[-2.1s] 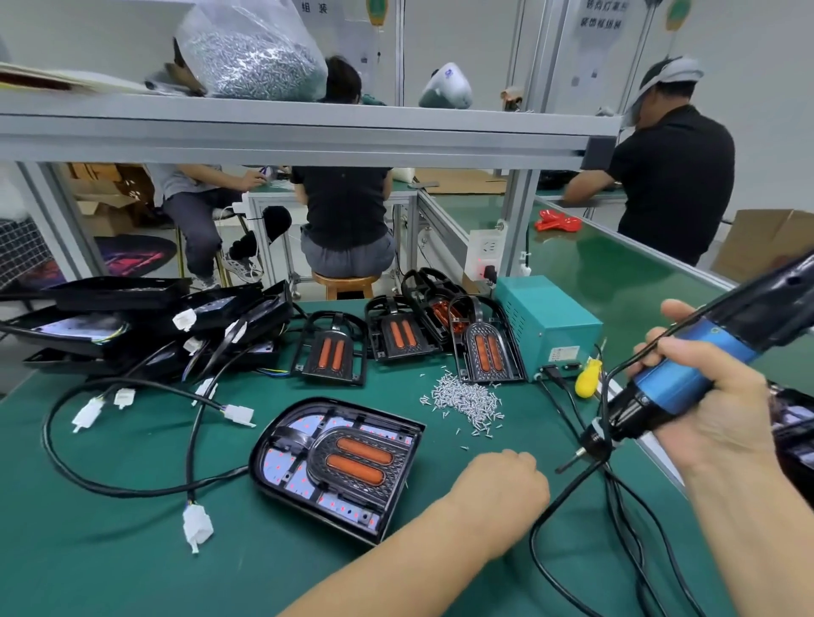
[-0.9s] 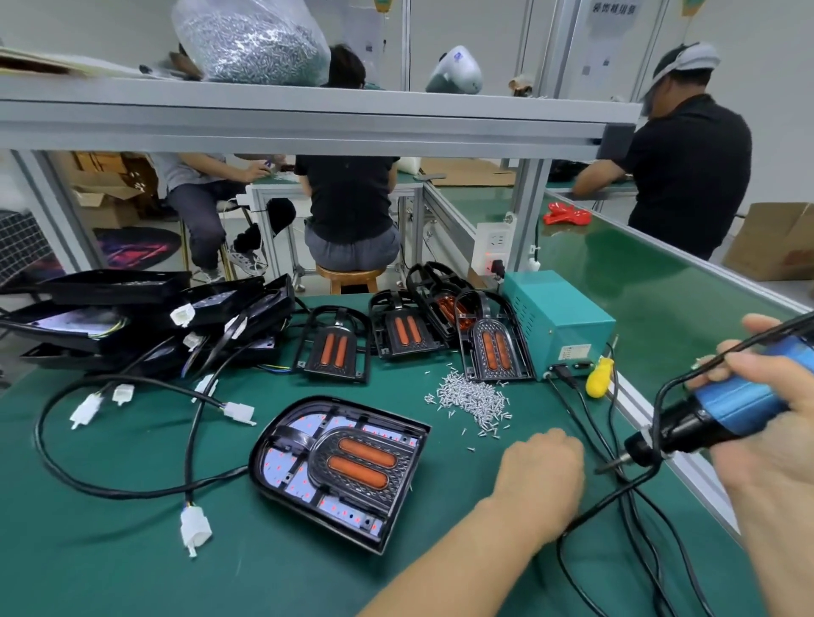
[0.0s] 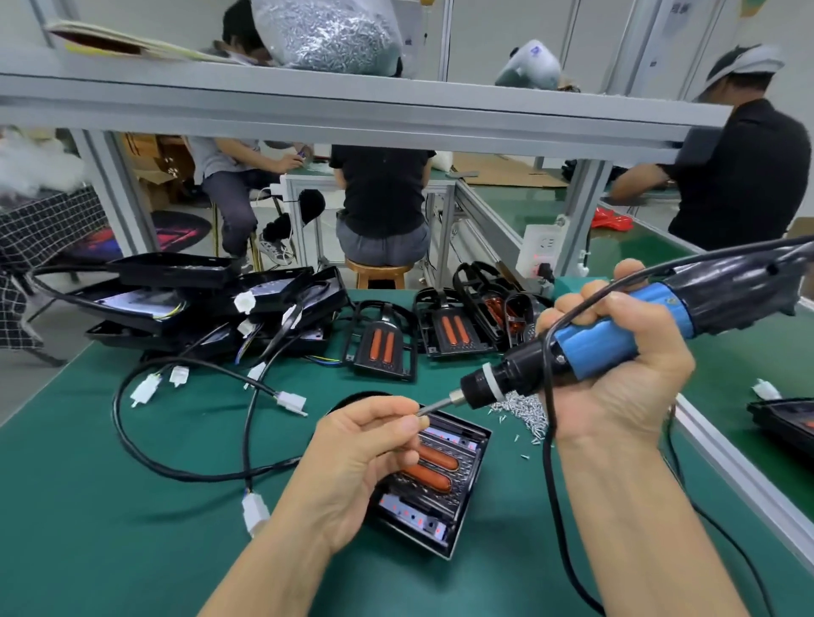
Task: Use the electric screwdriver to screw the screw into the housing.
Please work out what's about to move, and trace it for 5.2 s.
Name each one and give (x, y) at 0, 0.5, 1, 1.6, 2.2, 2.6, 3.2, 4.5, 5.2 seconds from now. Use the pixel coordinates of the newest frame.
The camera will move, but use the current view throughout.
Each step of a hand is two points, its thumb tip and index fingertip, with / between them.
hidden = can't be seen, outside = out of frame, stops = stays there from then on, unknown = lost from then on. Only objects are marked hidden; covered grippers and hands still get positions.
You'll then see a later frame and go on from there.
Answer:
blue and black electric screwdriver: (617, 336) (622, 336) (623, 339) (631, 349) (608, 341) (611, 351) (621, 364) (564, 338) (600, 332)
black lamp housing with orange strips and cable: (426, 471) (426, 471) (426, 471) (426, 471) (426, 471) (408, 457) (419, 457) (420, 449) (412, 446)
small silver screw: (421, 412) (424, 415) (429, 422) (434, 421) (430, 409) (459, 429) (488, 447) hidden hidden
left hand: (422, 432)/(424, 415) (425, 435)/(429, 419) (430, 439)/(435, 426) (434, 435)/(438, 420) (322, 419)/(309, 407) (360, 438)/(308, 430) (390, 454)/(331, 398) (396, 432)/(346, 389) (388, 435)/(351, 397)
right hand: (595, 304)/(618, 271) (599, 306)/(617, 273) (594, 310)/(617, 277) (604, 318)/(622, 283) (586, 314)/(601, 285) (585, 330)/(599, 300) (582, 349)/(597, 312) (519, 358)/(530, 322) (565, 315)/(569, 280)

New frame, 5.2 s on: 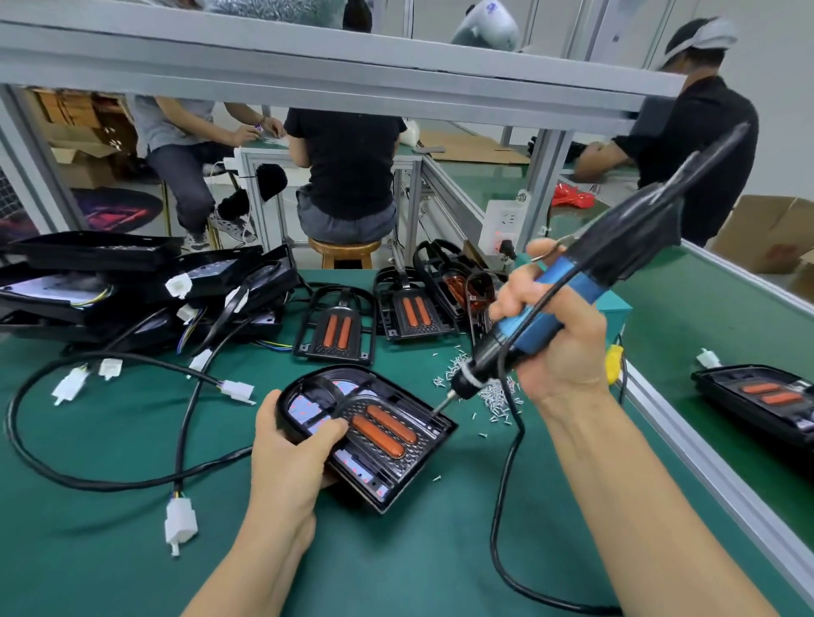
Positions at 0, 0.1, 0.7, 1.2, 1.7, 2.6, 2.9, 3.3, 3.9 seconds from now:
blue and black electric screwdriver: (549, 308) (562, 305) (669, 333) (697, 354) (665, 316) (543, 301) (525, 303) (453, 293) (377, 319)
small silver screw: hidden hidden hidden hidden (391, 379) (361, 404) (356, 403) (310, 400) (281, 439)
left hand: (342, 421)/(301, 384) (341, 422)/(285, 391) (459, 370)/(466, 380) (459, 396)/(472, 403) (391, 393)/(401, 376) (363, 417)/(366, 401) (350, 414)/(357, 398) (281, 394)/(292, 384) (287, 416)/(297, 407)
right hand: (515, 291)/(519, 254) (527, 286)/(535, 252) (638, 302)/(660, 278) (664, 322)/(689, 299) (655, 267)/(666, 258) (524, 264)/(535, 243) (502, 267)/(515, 247) (425, 264)/(444, 242) (345, 297)/(356, 274)

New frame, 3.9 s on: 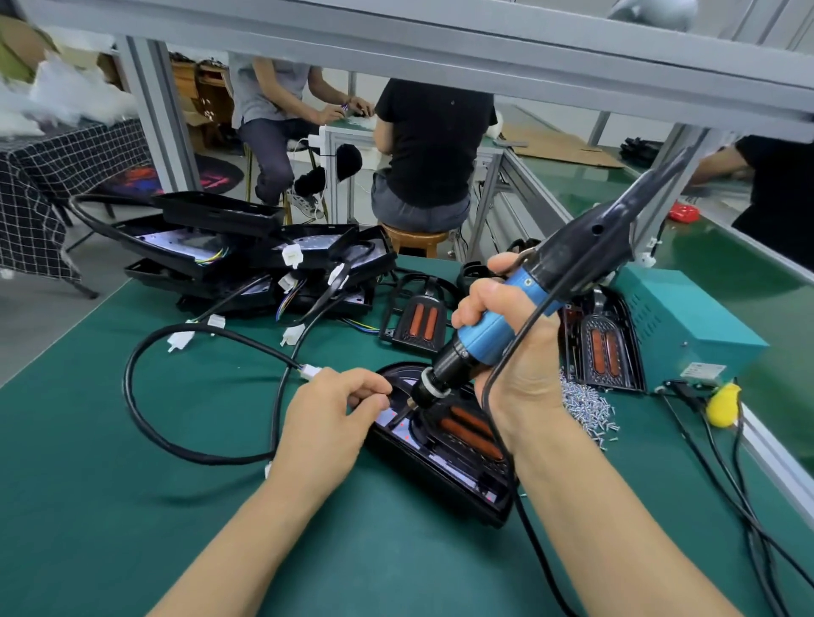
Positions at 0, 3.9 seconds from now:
blue and black electric screwdriver: (504, 318) (606, 291)
left hand: (382, 400)/(397, 394) (417, 375)/(426, 364)
right hand: (472, 290)/(487, 267) (570, 258)/(591, 248)

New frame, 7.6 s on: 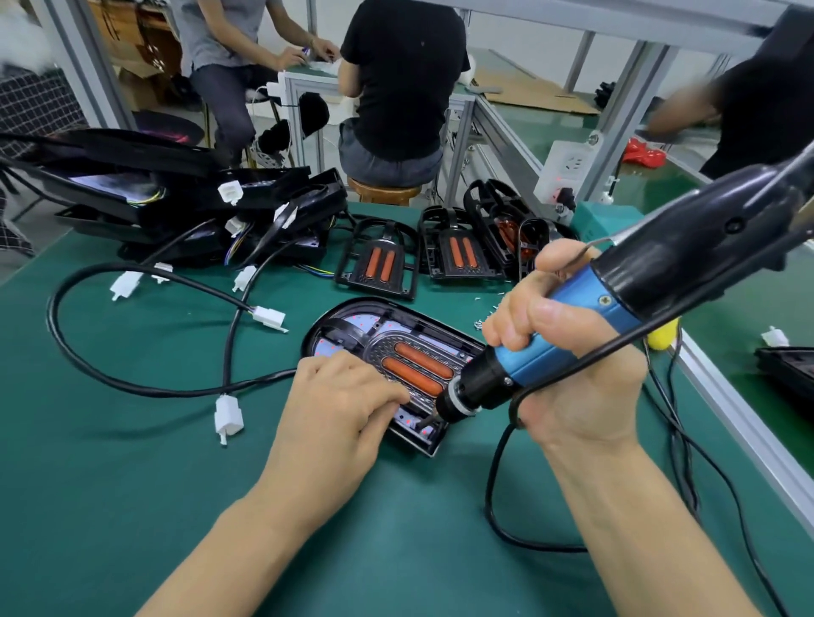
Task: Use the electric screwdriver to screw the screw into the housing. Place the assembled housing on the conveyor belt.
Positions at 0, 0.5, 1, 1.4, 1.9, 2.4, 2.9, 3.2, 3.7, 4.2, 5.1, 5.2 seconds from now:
blue and black electric screwdriver: hidden (536, 332) (550, 302) (667, 243) (642, 359) (621, 382) (635, 381) stops
black lamp housing with orange strips and cable: (401, 365) (391, 366) (399, 348) (467, 344) (467, 344) (467, 344) (404, 352) (396, 365) (437, 327) (576, 205) (633, 105) (665, 94)
left hand: (393, 404)/(407, 405) (391, 409)/(404, 419) (394, 408)/(405, 420) (432, 350)/(447, 363) (531, 373)/(541, 371) (463, 321)/(473, 324) (264, 337)/(253, 309) (101, 317)/(80, 280) (87, 144)/(130, 130) (262, 101)/(286, 61) (407, 174)/(481, 235) (425, 169)/(498, 232)

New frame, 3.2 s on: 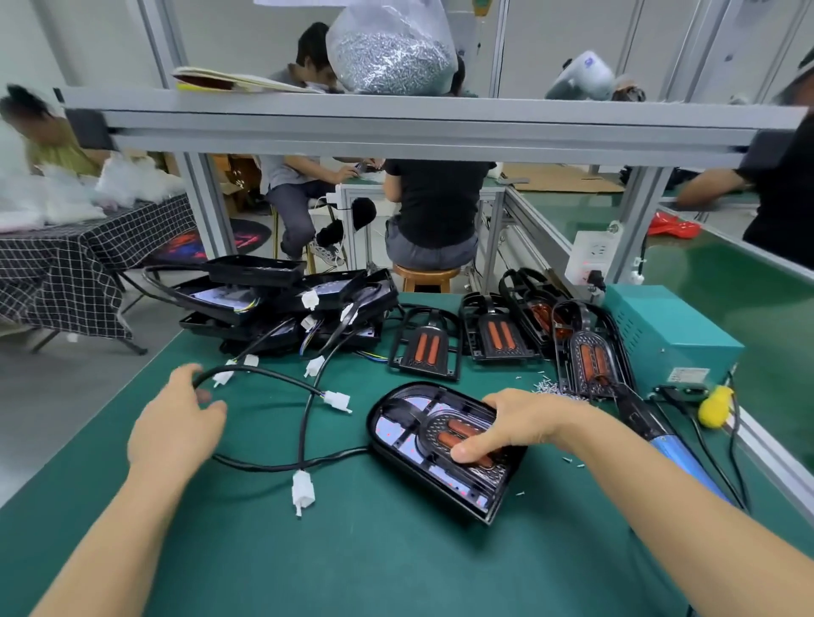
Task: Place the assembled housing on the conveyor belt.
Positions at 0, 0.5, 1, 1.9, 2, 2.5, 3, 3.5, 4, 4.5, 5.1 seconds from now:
black lamp housing with orange strips and cable: (448, 445) (477, 415) (574, 323) (589, 276) (604, 274) (695, 302) outside outside outside outside outside
left hand: (212, 404)/(199, 374) (239, 292)/(265, 281) (347, 253)/(363, 227) (449, 291)/(511, 333) (462, 290)/(525, 330) (566, 361)/(589, 362) (774, 387)/(809, 386) outside outside outside outside
right hand: (454, 458)/(470, 441) (489, 435)/(491, 394) (535, 349)/(543, 343) (538, 317)/(516, 317) (542, 316)/(520, 317) (618, 328)/(638, 295) outside outside outside outside outside

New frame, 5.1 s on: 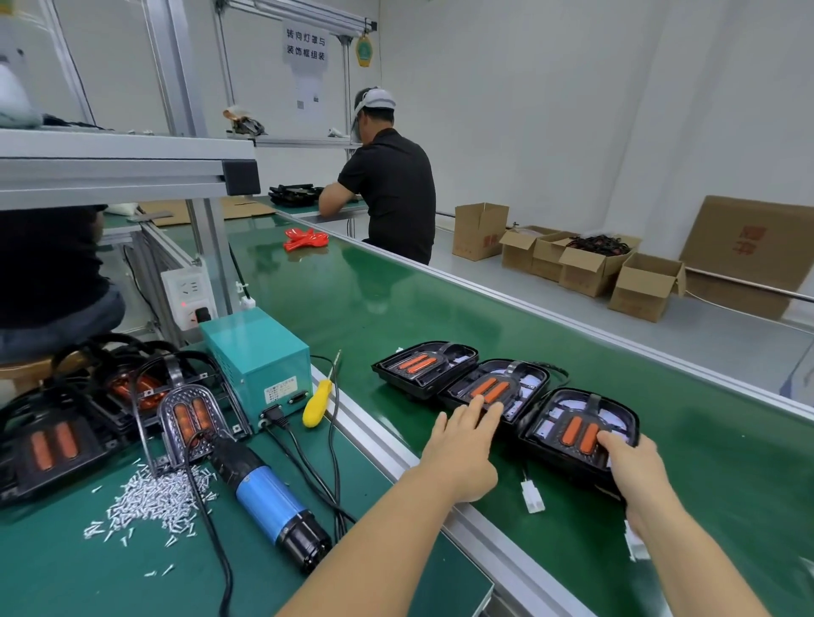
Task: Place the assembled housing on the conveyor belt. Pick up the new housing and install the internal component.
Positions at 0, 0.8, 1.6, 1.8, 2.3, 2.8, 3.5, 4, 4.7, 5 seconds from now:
left hand: (479, 461)/(494, 395) (387, 455)/(401, 406) outside outside outside outside outside unknown
right hand: (598, 435)/(608, 433) (448, 403)/(461, 379) outside outside outside outside outside outside outside outside

